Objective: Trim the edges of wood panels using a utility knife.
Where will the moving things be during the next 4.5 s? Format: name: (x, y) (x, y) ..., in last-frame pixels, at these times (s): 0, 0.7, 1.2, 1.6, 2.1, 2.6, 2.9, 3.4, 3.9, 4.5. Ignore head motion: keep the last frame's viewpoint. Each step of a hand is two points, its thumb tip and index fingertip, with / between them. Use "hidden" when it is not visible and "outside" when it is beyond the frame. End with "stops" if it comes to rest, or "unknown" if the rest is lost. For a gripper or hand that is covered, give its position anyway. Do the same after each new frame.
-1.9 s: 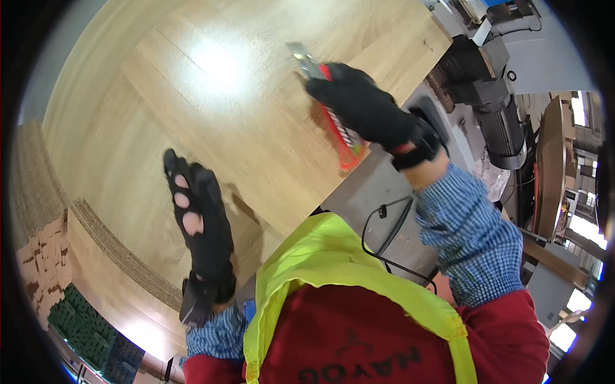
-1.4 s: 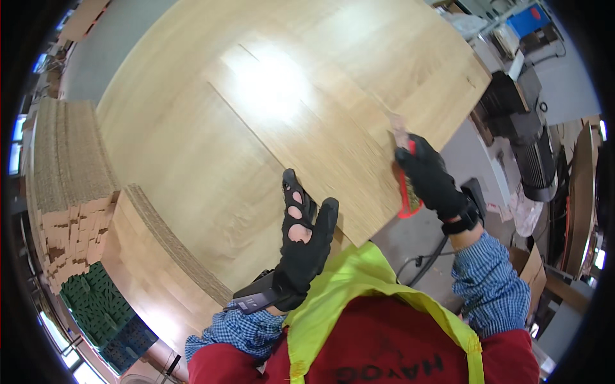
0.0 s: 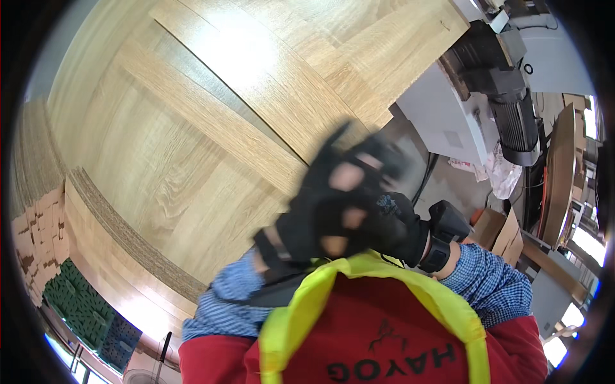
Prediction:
red utility knife: hidden hidden hidden (366, 190) (354, 181) hidden hidden hidden (381, 182) (386, 151)
narrow wood strip: (250, 86) (250, 86) (250, 86) (250, 86) (235, 101) (238, 93) stops
narrow wood strip: (277, 62) (277, 62) (277, 62) (277, 62) (277, 62) (277, 62) (277, 62) (277, 62) (277, 62) (254, 85)
left hand: (369, 217)/(381, 166) (397, 212)/(403, 182) (388, 206)/(395, 183) (237, 48)/(211, 11) (159, 23)/(148, 9) (403, 170)/(406, 137) (406, 184)/(415, 158) (414, 191)/(421, 162) (238, 12)/outside (173, 8)/outside
right hand: (352, 213)/(349, 193) (351, 221)/(343, 198) (349, 215)/(341, 206) (363, 208)/(361, 194) (343, 175)/(350, 181) (369, 196)/(368, 184) (373, 193)/(367, 179) (387, 179)/(382, 177) (370, 194)/(369, 186) (382, 158)/(387, 152)

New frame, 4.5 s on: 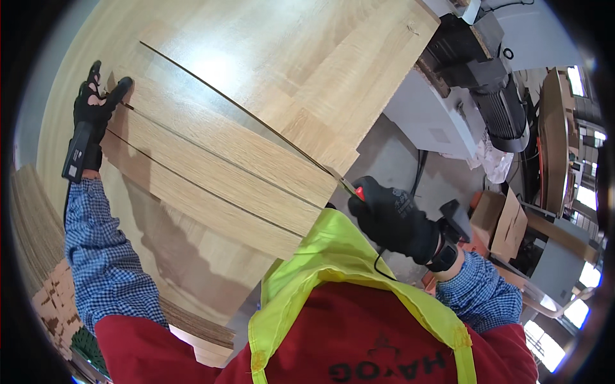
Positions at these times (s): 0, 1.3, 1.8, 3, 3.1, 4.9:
red utility knife: (357, 194) hidden (380, 194) (364, 218) (363, 219) (268, 273)
narrow wood strip: (194, 202) (194, 202) (194, 202) (243, 235) (240, 237) hidden
narrow wood strip: (207, 171) (207, 171) (207, 171) (256, 217) (253, 218) hidden
narrow wood strip: (223, 139) (223, 145) (223, 145) (271, 197) (266, 197) hidden
narrow wood strip: (256, 96) (256, 96) (256, 96) (287, 171) (282, 168) hidden
left hand: (125, 79)/(102, 63) (395, 201)/(401, 175) (378, 213)/(362, 167) (296, 272)/(285, 261) (312, 254)/(302, 244) (138, 352)/(128, 351)
right hand: (354, 202)/(359, 194) (365, 209)/(362, 192) (379, 217)/(373, 206) (349, 213)/(348, 210) (352, 211)/(348, 212) (232, 279)/(247, 267)

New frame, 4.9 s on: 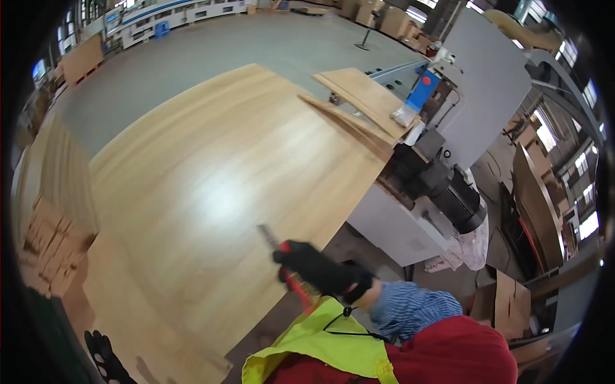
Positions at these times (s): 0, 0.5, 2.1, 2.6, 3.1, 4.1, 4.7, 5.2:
red utility knife: (286, 267) (381, 122) (389, 107) (348, 142) (346, 139) (355, 145) (359, 153) (368, 179)
wood panel of joined strips: (365, 98) (365, 98) (366, 94) (322, 122) (317, 137) (323, 144) (335, 151) (322, 141)
left hand: (103, 347)/(98, 333) (333, 139)/(337, 135) (359, 120)/(353, 115) (308, 147)/(297, 139) (310, 155)/(291, 147) (292, 180)/(285, 165) (311, 185)/(301, 164) (332, 213)/(316, 184)
right hand: (265, 261)/(272, 267) (374, 111)/(380, 116) (385, 99)/(386, 102) (343, 129)/(344, 132) (346, 127)/(339, 129) (350, 132)/(350, 142) (354, 141)/(353, 151) (366, 165)/(365, 174)

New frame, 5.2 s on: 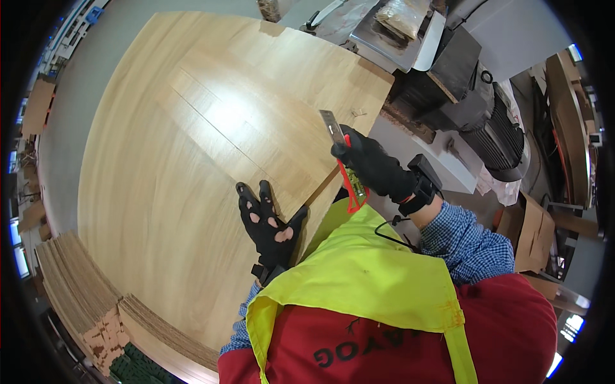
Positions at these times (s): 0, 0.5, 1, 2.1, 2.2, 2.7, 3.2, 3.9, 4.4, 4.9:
red utility knife: (345, 163) (347, 161) (314, 126) (314, 49) (300, 74) (253, 84) (204, 209) (290, 257) (339, 301) (279, 312)
wood panel of joined strips: (255, 130) (255, 130) (255, 130) (255, 130) (248, 144) (219, 212) (202, 268) (221, 277) (216, 263) (231, 235)
wood panel of joined strips: hidden outside outside (233, 7) (207, 35) (187, 140) (156, 302) (201, 352) (197, 282) (217, 245)
left hand: (301, 212)/(265, 184) (311, 209)/(268, 185) (247, 155)/(216, 148) (233, 100)/(233, 89) (222, 133)/(209, 121) (205, 131)/(178, 134) (181, 237)/(158, 240) (265, 311)/(249, 295) (143, 232)/(121, 219) (141, 210)/(132, 189)
right hand: (335, 144)/(342, 146) (335, 150)/(339, 134) (297, 109)/(308, 116) (303, 34)/(301, 35) (283, 63)/(285, 62) (237, 75)/(249, 81) (183, 197)/(201, 198) (273, 256)/(276, 226) (332, 285)/(328, 275) (280, 299)/(275, 301)

